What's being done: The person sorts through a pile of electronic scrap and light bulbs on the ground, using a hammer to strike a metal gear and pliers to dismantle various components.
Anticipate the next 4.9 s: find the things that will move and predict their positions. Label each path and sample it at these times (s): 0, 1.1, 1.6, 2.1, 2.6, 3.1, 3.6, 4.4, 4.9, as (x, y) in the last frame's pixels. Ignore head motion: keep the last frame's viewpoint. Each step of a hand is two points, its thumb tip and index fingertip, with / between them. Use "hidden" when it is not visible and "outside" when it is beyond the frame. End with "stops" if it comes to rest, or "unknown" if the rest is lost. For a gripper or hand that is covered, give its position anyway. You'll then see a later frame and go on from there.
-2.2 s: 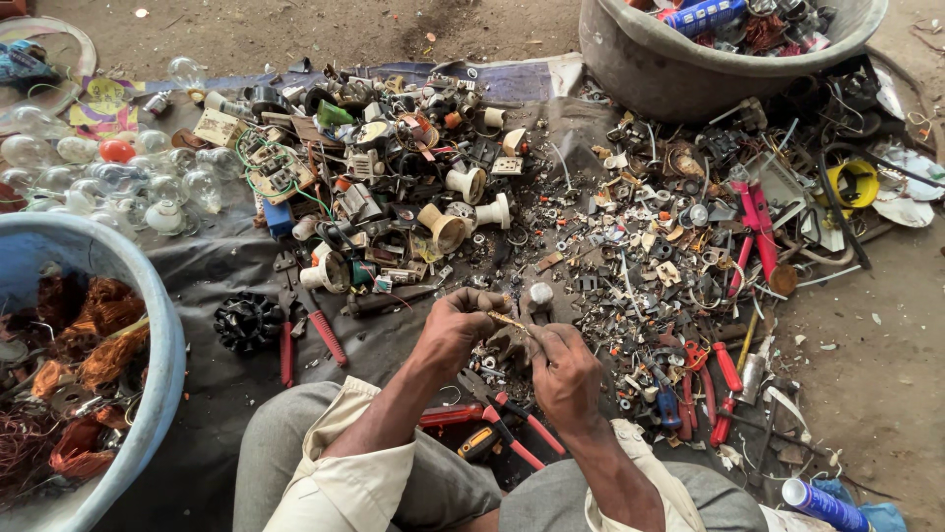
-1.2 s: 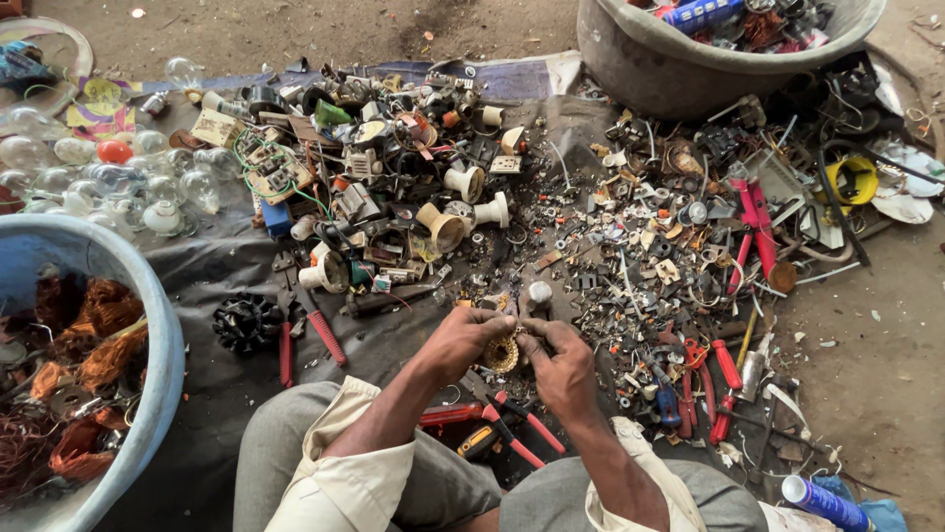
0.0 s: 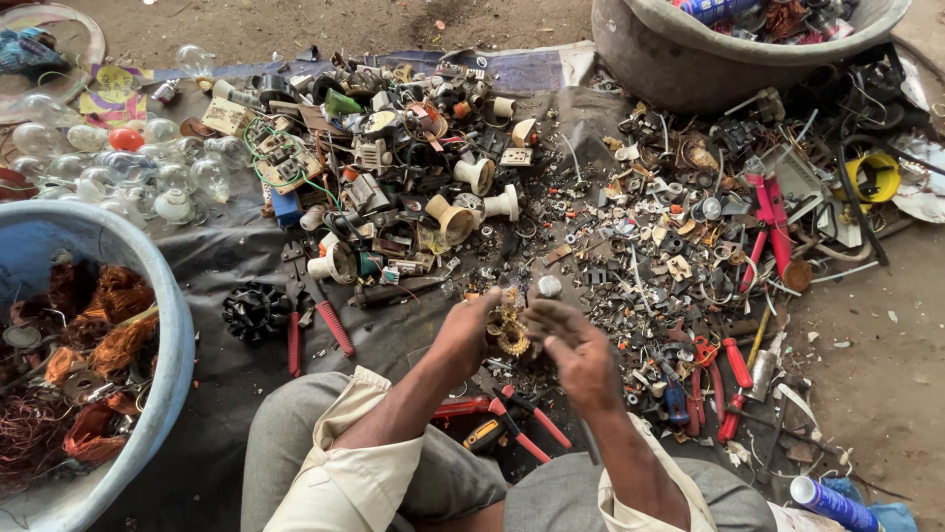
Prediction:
small brass gear assembly: (508, 328) (464, 263) (461, 263) (462, 269) (459, 269) (464, 261) (471, 263) (466, 266) (474, 270)
red and black handled pliers: (511, 408) (514, 360) (505, 353) (503, 355) (504, 356) (501, 357) (502, 353) (507, 350) (509, 346)
left hand: (493, 289)/(512, 303) (462, 259)/(459, 241) (458, 258)/(451, 242) (460, 262)/(448, 247) (458, 261)/(447, 247) (460, 257)/(451, 244) (467, 258)/(459, 244) (463, 256)/(448, 248) (465, 261)/(450, 258)
right hand: (549, 339)/(537, 308) (510, 395)/(504, 375) (495, 390)/(491, 367) (496, 393)/(500, 358) (498, 399)/(492, 378) (504, 399)/(501, 376) (504, 394)/(500, 371) (501, 398)/(501, 377) (502, 394)/(494, 351)

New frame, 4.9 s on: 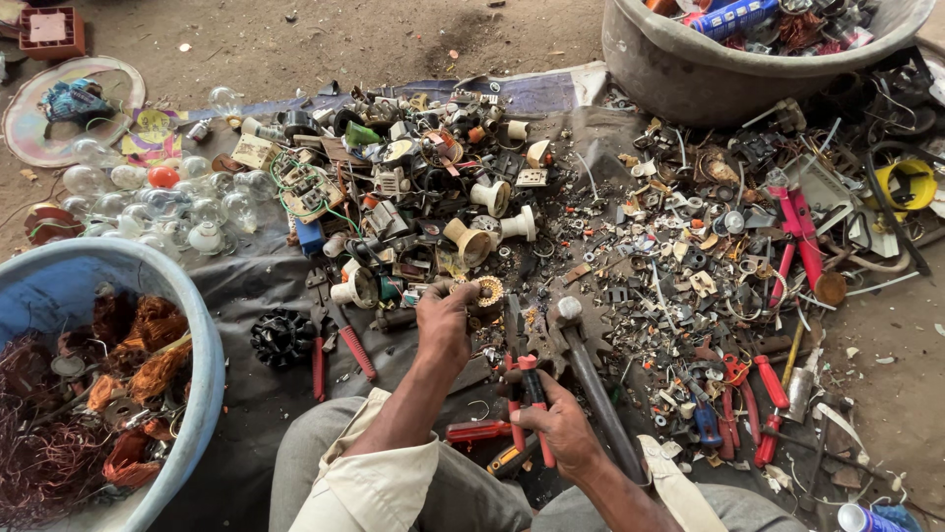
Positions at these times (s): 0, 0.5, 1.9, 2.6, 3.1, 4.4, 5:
small brass gear assembly: (484, 291) (485, 290) (476, 291) (507, 307) (505, 312) (505, 306) (519, 312)
red and black handled pliers: (521, 368) (517, 369) (532, 360) (530, 383) (540, 368) (538, 377) (543, 361)
left hand: (475, 283)/(461, 280) (477, 284)/(461, 280) (498, 282)/(495, 280) (509, 298)/(504, 295) (514, 311)/(515, 312) (513, 303)/(515, 303) (505, 309)/(508, 308)
right hand: (517, 416)/(508, 373) (524, 417)/(510, 379) (523, 396)/(522, 390) (522, 427)/(518, 394) (533, 405)/(524, 377) (542, 431)/(542, 405) (540, 404)/(539, 385)

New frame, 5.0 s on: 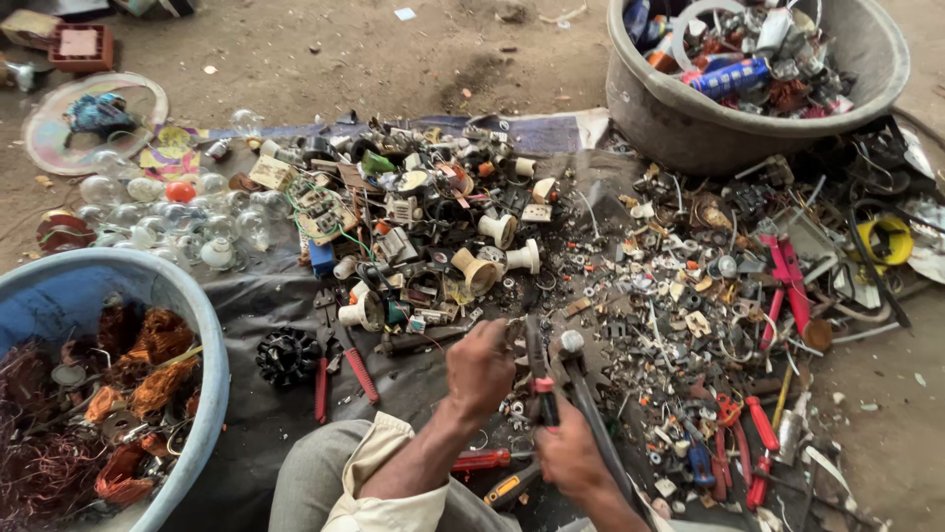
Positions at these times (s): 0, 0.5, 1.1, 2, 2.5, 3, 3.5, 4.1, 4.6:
small brass gear assembly: (520, 338) (530, 344) (489, 320) (492, 308) (485, 296) (497, 298) (480, 313) (487, 315) (561, 349)
red and black handled pliers: (540, 387) (605, 440) (553, 394) (535, 393) (541, 395) (500, 428) (498, 430) stops
left hand: (507, 334)/(509, 333) (538, 336)/(542, 340) (504, 315)/(510, 317) (510, 315)/(501, 305) (434, 288)/(486, 291) (456, 287)/(499, 289) (464, 290)/(494, 278) (481, 296)/(508, 290) (538, 353)/(546, 319)
right hand: (536, 429)/(535, 411) (607, 466)/(588, 441) (555, 447)/(549, 416) (535, 451)/(517, 399) (536, 445)/(530, 419) (511, 465)/(510, 438) (512, 468)/(505, 436) (510, 423)/(506, 395) (597, 346)/(587, 341)

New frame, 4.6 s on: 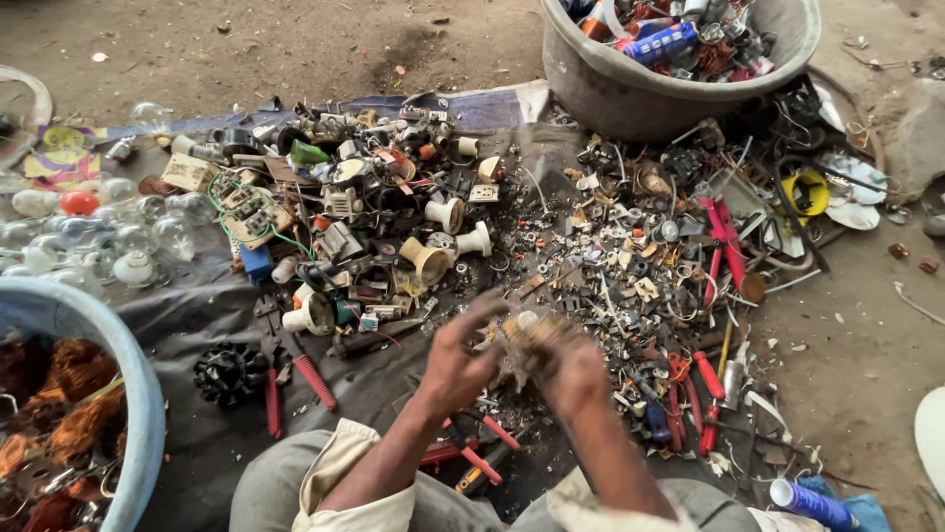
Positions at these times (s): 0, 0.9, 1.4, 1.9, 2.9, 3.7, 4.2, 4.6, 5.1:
small brass gear assembly: (520, 331) (568, 266) (580, 326) hidden hidden hidden hidden hidden hidden
steel hammer: (551, 379) (551, 379) (551, 379) (562, 380) (608, 368) (571, 406) (559, 333) (541, 375) (545, 388)
left hand: (498, 339)/(502, 304) (466, 304)/(462, 292) (461, 306)/(460, 294) (458, 312)/(452, 297) (495, 288)/(465, 260) (429, 333)/(424, 340) (444, 328)/(435, 326) (453, 330)/(451, 331) (530, 398)/(536, 412)
right hand: (554, 324)/(544, 320) (579, 273)/(583, 259) (615, 316)/(611, 316) (566, 406)/(592, 365) (583, 383)/(581, 388) (555, 419)/(558, 434) (549, 362)/(558, 363) (546, 410)/(551, 398) (544, 403)/(537, 407)

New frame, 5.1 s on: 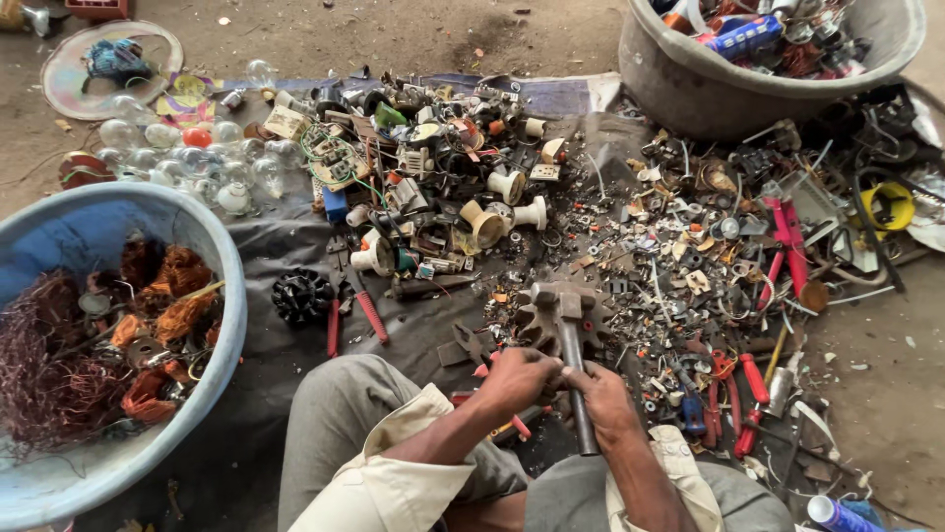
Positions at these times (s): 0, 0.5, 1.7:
steel hammer: (571, 347) (577, 338) (645, 337)
left hand: (556, 358)/(560, 373) (477, 268)/(476, 267) (502, 248)/(503, 255)
right hand: (569, 368)/(562, 372) (568, 365)/(564, 365) (623, 360)/(621, 363)

